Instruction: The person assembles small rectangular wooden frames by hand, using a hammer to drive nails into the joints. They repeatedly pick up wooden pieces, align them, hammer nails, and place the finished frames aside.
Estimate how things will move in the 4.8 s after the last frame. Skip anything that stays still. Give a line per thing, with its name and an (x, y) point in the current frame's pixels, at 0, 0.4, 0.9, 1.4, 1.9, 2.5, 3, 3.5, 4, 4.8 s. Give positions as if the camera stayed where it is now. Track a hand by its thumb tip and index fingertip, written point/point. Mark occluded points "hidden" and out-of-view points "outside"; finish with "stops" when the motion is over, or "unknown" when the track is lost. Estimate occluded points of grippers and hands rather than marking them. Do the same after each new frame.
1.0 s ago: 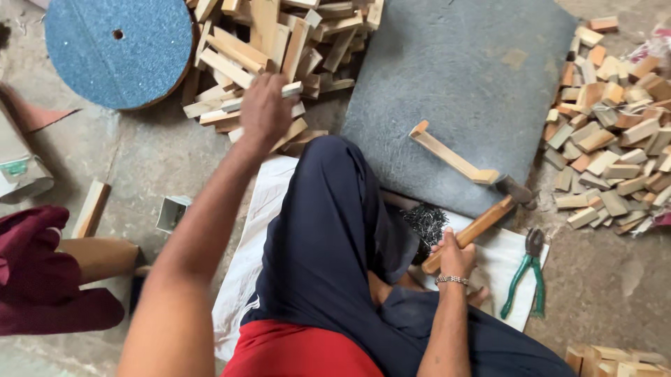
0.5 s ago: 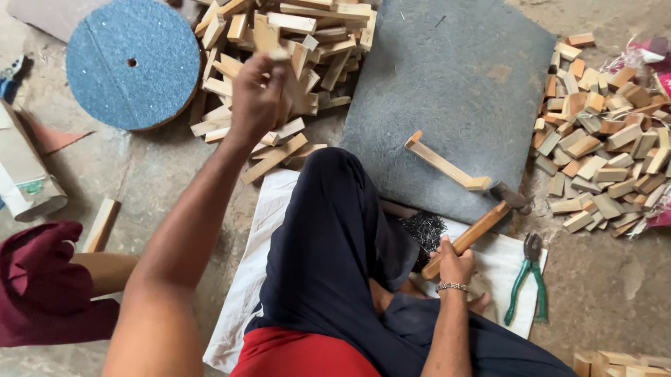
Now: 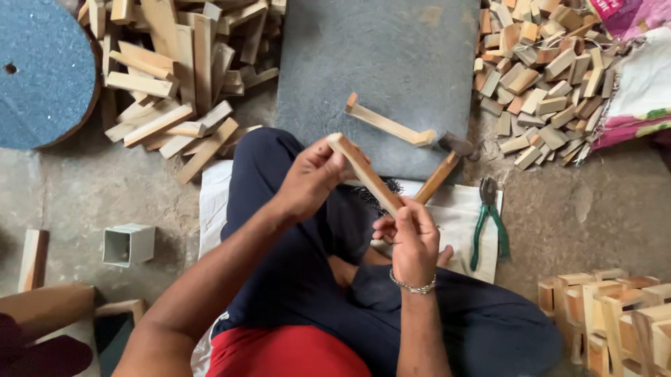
long pale wooden strip: (366, 175) (390, 186) (392, 112) (405, 118) (506, 152) (437, 130) (396, 104) (384, 98) (394, 101) (394, 103)
U-shaped wooden frame piece: (388, 126) (388, 126) (388, 126) (388, 126) (403, 113) (403, 110) (394, 108) (386, 104) (397, 106) (396, 109)
left hand: (344, 157)/(359, 151) (391, 182)/(394, 158) (396, 128)/(395, 104) (419, 95)/(396, 86) (406, 120)/(404, 118) (400, 112)/(410, 88) (404, 115)/(410, 107) (415, 127)/(427, 110) (421, 132)/(435, 111) (421, 132)/(432, 114)
right hand: (408, 210)/(396, 197) (402, 212)/(382, 220) (413, 183)/(419, 174) (410, 162)/(435, 141) (484, 194)/(496, 180) (450, 167)/(465, 152) (424, 146)/(446, 122) (424, 137)/(431, 114) (419, 136)/(431, 117) (417, 139)/(431, 118)

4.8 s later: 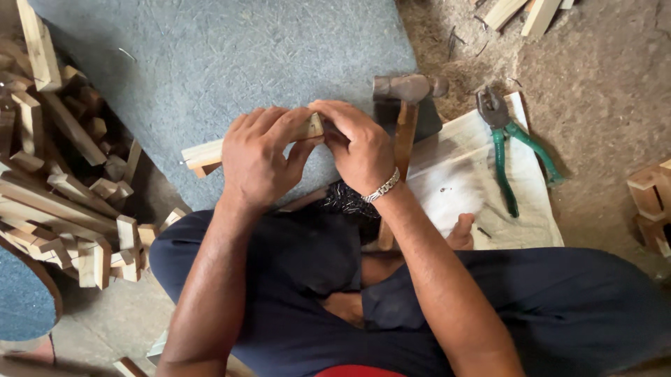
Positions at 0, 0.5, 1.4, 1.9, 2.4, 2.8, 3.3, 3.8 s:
wooden-handled hammer: (404, 143) (404, 143) outside outside (493, 174) (439, 139) (422, 140) (422, 140)
long pale wooden strip: (253, 142) (251, 142) (267, 137) (261, 135) (267, 138) (220, 155) hidden hidden
U-shaped wooden frame piece: (257, 155) (250, 158) (248, 170) (239, 169) (248, 173) (193, 164) (235, 152) (217, 131)
left hand: (315, 138)/(306, 112) (316, 140)/(305, 112) (324, 124)/(246, 62) (320, 121)/(233, 67) (325, 131)/(255, 71) (197, 116)/(128, 96) (224, 132)/(195, 114) (261, 173)/(198, 150)
right hand: (329, 131)/(318, 102) (335, 135)/(334, 100) (507, 346)/(532, 326) (522, 258)/(556, 247) (408, 236)/(427, 229) (413, 179)/(424, 165) (306, 155)/(325, 96) (289, 116)/(292, 83)

